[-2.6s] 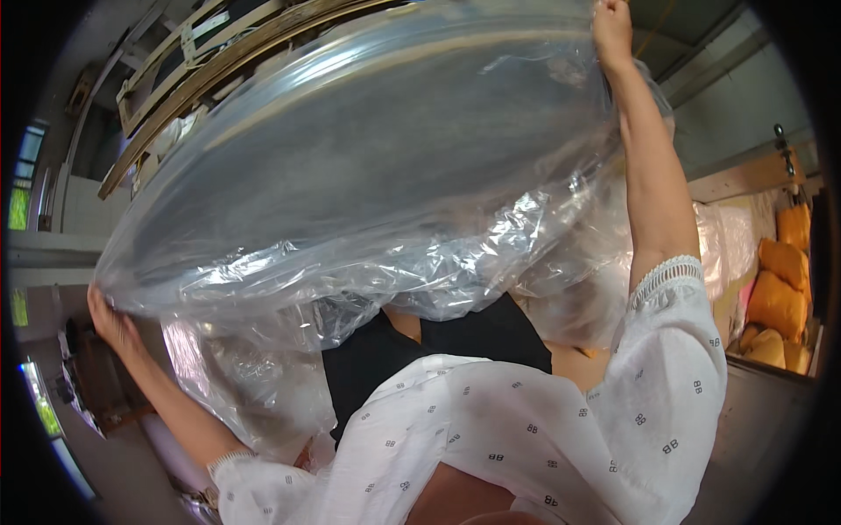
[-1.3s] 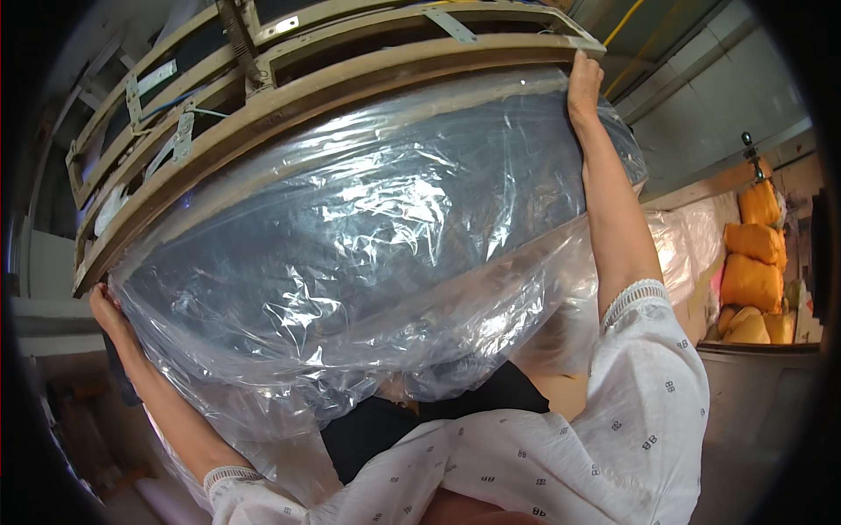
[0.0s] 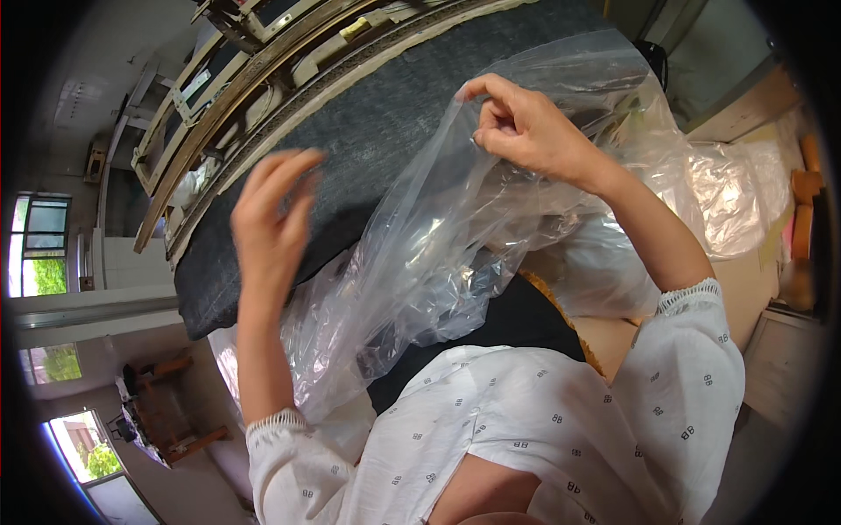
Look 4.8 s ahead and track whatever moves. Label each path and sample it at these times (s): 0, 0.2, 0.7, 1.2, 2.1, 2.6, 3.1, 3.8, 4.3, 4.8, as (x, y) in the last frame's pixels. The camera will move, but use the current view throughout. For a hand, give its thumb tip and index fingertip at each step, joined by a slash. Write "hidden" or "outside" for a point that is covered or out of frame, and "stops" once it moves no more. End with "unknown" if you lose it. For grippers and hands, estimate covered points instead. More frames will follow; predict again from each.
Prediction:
large clear plastic sheet: (440, 236) (460, 227) (463, 213) (437, 237) (436, 175) (366, 239) (388, 221) (353, 199) (370, 254) (405, 247)
left hand: (315, 184)/(317, 160) (449, 113)/(452, 90) (388, 118)/(396, 107) (196, 251)/(195, 240) (184, 311)/(184, 315) (174, 276)/(174, 278) (171, 273)/(171, 274) (173, 274)/(173, 274) (182, 264)/(183, 262) (181, 298)/(178, 300)
right hand: (488, 134)/(471, 105) (485, 149)/(466, 118) (492, 103)/(497, 96) (614, 180)/(616, 176) (578, 15)/outside outside (442, 310)/(416, 281) (512, 192)/(505, 153) unknown

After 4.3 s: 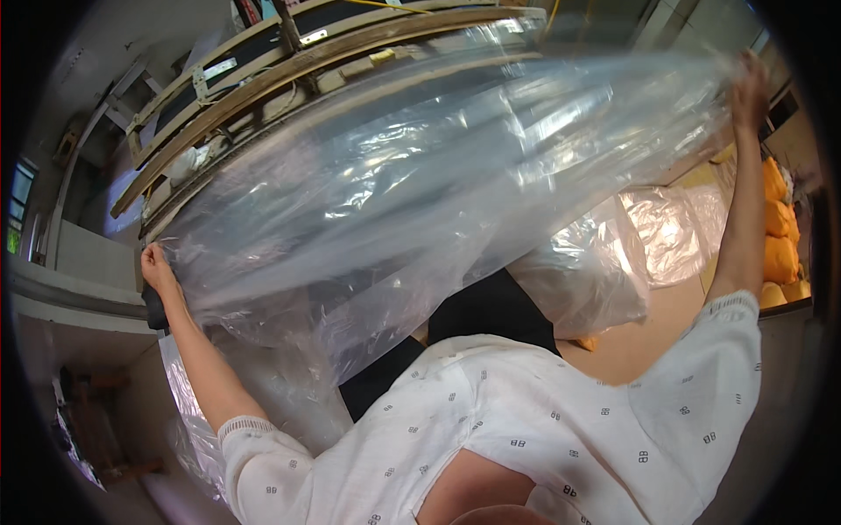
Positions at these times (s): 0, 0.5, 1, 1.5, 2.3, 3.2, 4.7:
large clear plastic sheet: (407, 210) (399, 245) (403, 240) (405, 240) (350, 239) (336, 223) (285, 279)
left hand: (151, 248)/(152, 247) (143, 284)/(138, 288) (134, 296)/(130, 297) (95, 335)/(95, 331) (122, 279)/(123, 280) (143, 228)/(141, 235) (124, 320)/(127, 314)
right hand: (734, 65)/(739, 51) (545, 119)/(549, 98) (540, 116)/(549, 103) (547, 112)/(542, 93) (547, 51)/(546, 47) (535, 44)/(546, 47) (561, 83)/(570, 77)

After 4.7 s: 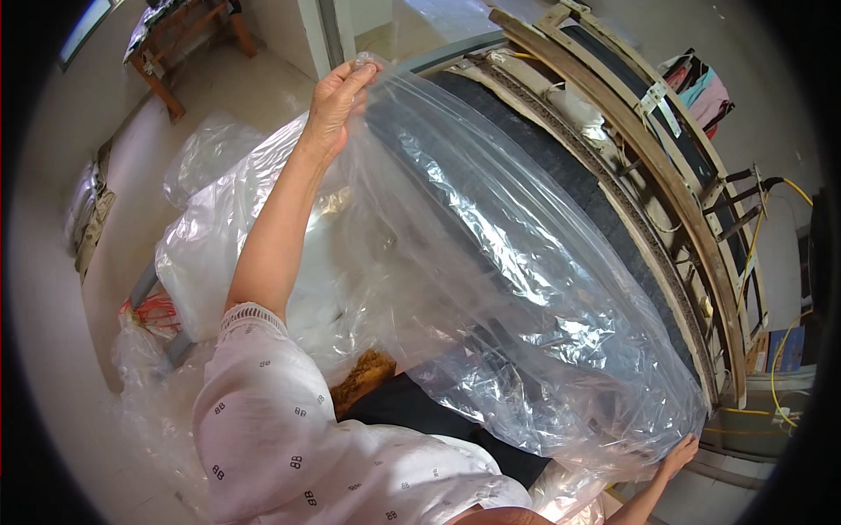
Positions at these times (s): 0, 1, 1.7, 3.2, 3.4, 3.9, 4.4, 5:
large clear plastic sheet: (493, 282) (596, 377) (586, 385) (604, 364) (608, 391) (617, 396) (582, 335) (595, 331)
left hand: (371, 69)/(379, 71) (640, 280)/(644, 263) (493, 179)/(481, 175) (520, 152)/(514, 145) (423, 201)/(419, 200) (419, 182)/(423, 171) (555, 122)/(549, 119) (556, 122)/(542, 123)
right hand: (690, 435)/(695, 437) (670, 398)/(687, 393) (644, 426)/(661, 410) (688, 385)/(688, 386) (680, 390)/(681, 392) (721, 380)/(718, 375) (706, 360)/(706, 360) (711, 364)/(709, 374)

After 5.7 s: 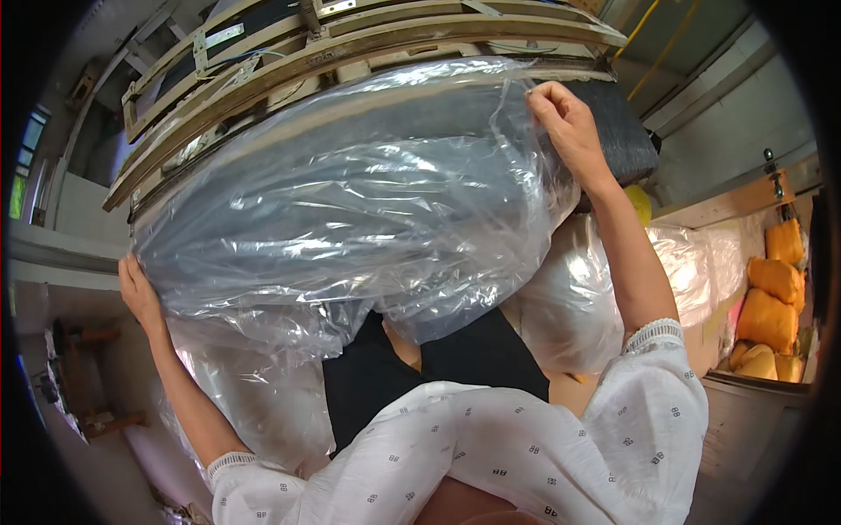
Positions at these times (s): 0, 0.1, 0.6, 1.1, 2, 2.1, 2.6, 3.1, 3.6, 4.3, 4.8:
large clear plastic sheet: (361, 217) (363, 231) (289, 362) (294, 374) (459, 240) (449, 250) (448, 222) (425, 229) (337, 293) (297, 310) (328, 300)
left hand: (131, 260)/(135, 258) (130, 286)/(131, 282) (461, 293)/(469, 260) (387, 371)/(397, 370) (179, 269)/(178, 267) (150, 301)/(148, 300) (130, 281)/(127, 282) (120, 283)/(119, 286) (135, 238)/(136, 237) (135, 238)/(137, 236) (137, 231)/(136, 230)
right hand: (531, 99)/(533, 103) (525, 124)/(515, 132) (501, 290)/(465, 278) (429, 343)/(402, 325) (667, 113)/(673, 99) (641, 117)/(649, 107) (629, 106)/(640, 100) (611, 103)/(616, 93) (538, 145)/(532, 156) (532, 285)/(497, 258) (423, 293)/(425, 274)

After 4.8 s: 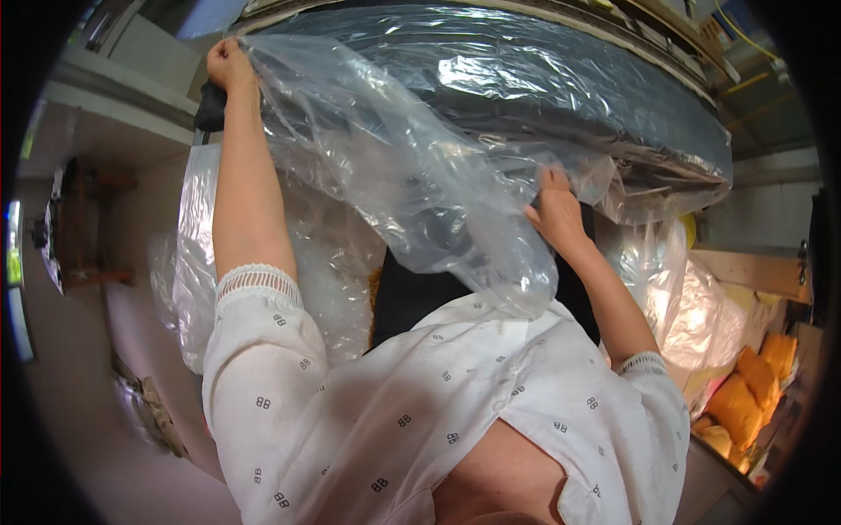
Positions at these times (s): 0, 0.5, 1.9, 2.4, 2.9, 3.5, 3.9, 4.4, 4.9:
large clear plastic sheet: (440, 164) (424, 182) (612, 190) (536, 166) (533, 162) (536, 164) (531, 119) (488, 112) (505, 123)
left hand: (233, 39)/(231, 39) (224, 40)/(223, 41) (215, 50)/(211, 53) (198, 72)/(194, 75) (184, 81)/(180, 83) (126, 121)/(129, 115) (154, 78)/(160, 73) (255, 21)/(253, 23) (252, 19)/(246, 28)
right hand: (531, 194)/(541, 177) (568, 189)/(558, 193) unknown

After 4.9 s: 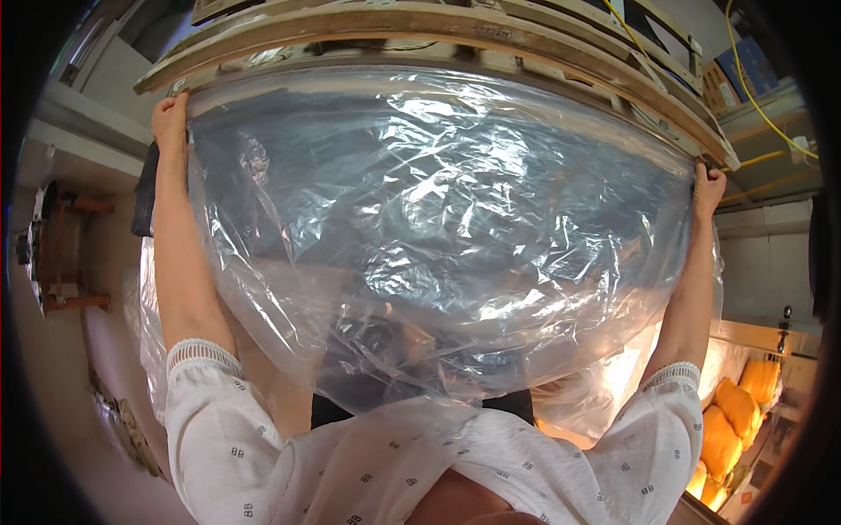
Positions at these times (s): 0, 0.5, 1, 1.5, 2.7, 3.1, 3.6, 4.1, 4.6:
large clear plastic sheet: (440, 236) (448, 232) (466, 249) (528, 275) (435, 274) (442, 257) (454, 294) (418, 238) (430, 213)
left hand: (183, 93)/(180, 101) (159, 109)/(163, 109) (109, 155)/(103, 136) (400, 164)/(390, 160) (236, 162)/(228, 165) (235, 167)/(230, 170) (195, 290)/(192, 294) (203, 130)/(207, 129) (255, 68)/(244, 81)
right hand: (700, 159)/(707, 171) (715, 165)/(708, 169) (662, 234)/(676, 212) (681, 228)/(690, 207) (674, 225)/(674, 220) (652, 207)/(657, 197) (639, 165)/(644, 162) (654, 133)/(655, 133) (655, 130)/(660, 134)

